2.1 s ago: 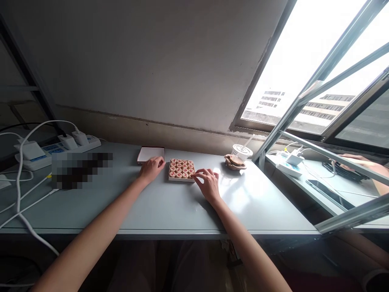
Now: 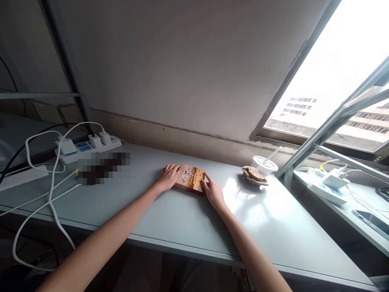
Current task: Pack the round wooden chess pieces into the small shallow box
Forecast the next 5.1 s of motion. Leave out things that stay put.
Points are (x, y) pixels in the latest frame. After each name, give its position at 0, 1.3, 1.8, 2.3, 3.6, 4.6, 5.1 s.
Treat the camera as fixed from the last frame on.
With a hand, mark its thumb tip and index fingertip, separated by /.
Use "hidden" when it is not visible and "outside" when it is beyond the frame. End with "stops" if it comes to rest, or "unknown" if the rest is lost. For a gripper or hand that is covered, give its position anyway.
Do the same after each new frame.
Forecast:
shallow cardboard box lid: (190, 178) (198, 166) (151, 158) stops
left hand: (178, 170)/(180, 165) (186, 176)/(186, 158) (163, 163)/(173, 153) (179, 166)/(182, 160) (179, 170)/(183, 168) stops
right hand: (203, 179)/(205, 172) (209, 180)/(215, 162) (207, 175)/(211, 166) (207, 171)/(205, 167) (212, 173)/(212, 171) (211, 181)/(213, 182) (198, 187)/(198, 185)

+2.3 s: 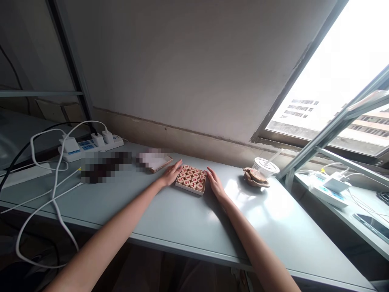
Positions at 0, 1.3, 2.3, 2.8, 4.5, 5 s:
round wooden chess piece: hidden hidden hidden (201, 185) (215, 188) (215, 188)
left hand: (181, 167)/(184, 161) (181, 171)/(185, 168) stops
right hand: (208, 172)/(206, 168) (214, 174)/(214, 172) (213, 182)/(215, 183) (200, 187)/(200, 186) unknown

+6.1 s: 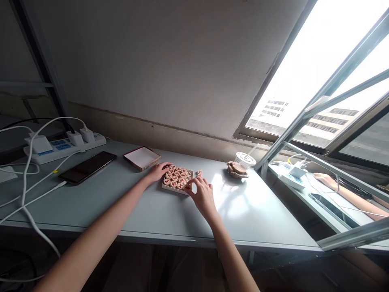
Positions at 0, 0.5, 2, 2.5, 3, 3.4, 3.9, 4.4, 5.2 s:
round wooden chess piece: (187, 187) (202, 188) (223, 182) stops
right hand: (186, 187)/(188, 187) (203, 185)/(207, 186) unknown

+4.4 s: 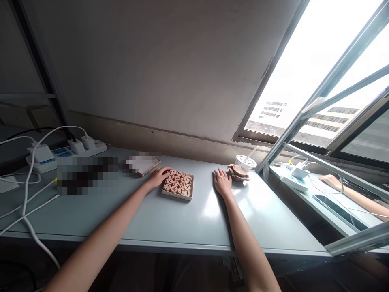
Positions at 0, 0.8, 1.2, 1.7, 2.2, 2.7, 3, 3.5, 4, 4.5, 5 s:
round wooden chess piece: hidden (188, 176) (215, 173) (215, 175) (215, 175) hidden hidden hidden hidden hidden hidden
round wooden chess piece: hidden hidden hidden (187, 178) (191, 176) (210, 178) (212, 179) hidden hidden hidden hidden
round wooden chess piece: hidden hidden hidden hidden hidden hidden hidden hidden (196, 179) (217, 181) (218, 182)
right hand: (216, 176)/(214, 171) (187, 175)/(186, 173) (215, 173)/(213, 170) (185, 183)/(182, 179) (190, 178)/(190, 176) (213, 178)/(211, 175) (214, 176)/(211, 177) (194, 183)/(191, 177) (195, 182)/(197, 180) (217, 181)/(217, 178) (183, 192)/(179, 186)

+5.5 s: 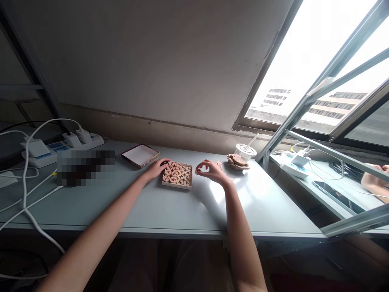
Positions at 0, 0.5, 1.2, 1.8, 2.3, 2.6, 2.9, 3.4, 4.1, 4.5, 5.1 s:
round wooden chess piece: (198, 171) (215, 174) (216, 175) (216, 175) (216, 175) (216, 175) (216, 175) (216, 175) (216, 175) (216, 175) hidden
round wooden chess piece: hidden hidden (177, 164) (195, 164) (209, 163) (209, 163) (209, 163) (209, 163) (209, 163) (209, 163) hidden
round wooden chess piece: hidden hidden hidden hidden (180, 167) (204, 167) (209, 166) (210, 166) (210, 166) (210, 166) hidden
round wooden chess piece: hidden hidden hidden hidden hidden hidden hidden (176, 174) (197, 171) (209, 170) hidden
round wooden chess piece: hidden hidden hidden hidden hidden hidden hidden (174, 181) (174, 181) (175, 178) (208, 172)
right hand: (197, 172)/(197, 171) (217, 175)/(214, 174) (177, 166)/(177, 163) (206, 161)/(205, 157) (180, 168)/(180, 165) (204, 165)/(205, 166) (209, 165)/(207, 163) (177, 177)/(176, 173) (203, 170)/(200, 164) (177, 182)/(176, 177) (208, 173)/(207, 167)

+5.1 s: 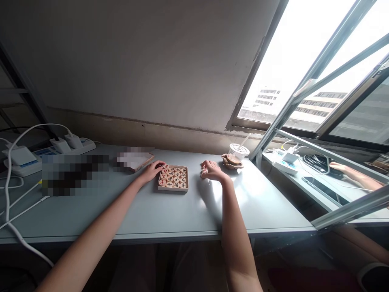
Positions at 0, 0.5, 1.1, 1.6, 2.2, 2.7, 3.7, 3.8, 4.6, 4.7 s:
round wooden chess piece: hidden hidden hidden (169, 171) (203, 165) (203, 166) hidden hidden hidden hidden
right hand: (203, 174)/(202, 167) (201, 166)/(199, 160) (172, 173)/(168, 168) (171, 173)/(169, 169) (204, 165)/(201, 162) (170, 177)/(166, 175) (171, 181)/(165, 176) (166, 182)/(161, 179) (196, 170)/(193, 170) (183, 174)/(180, 172)

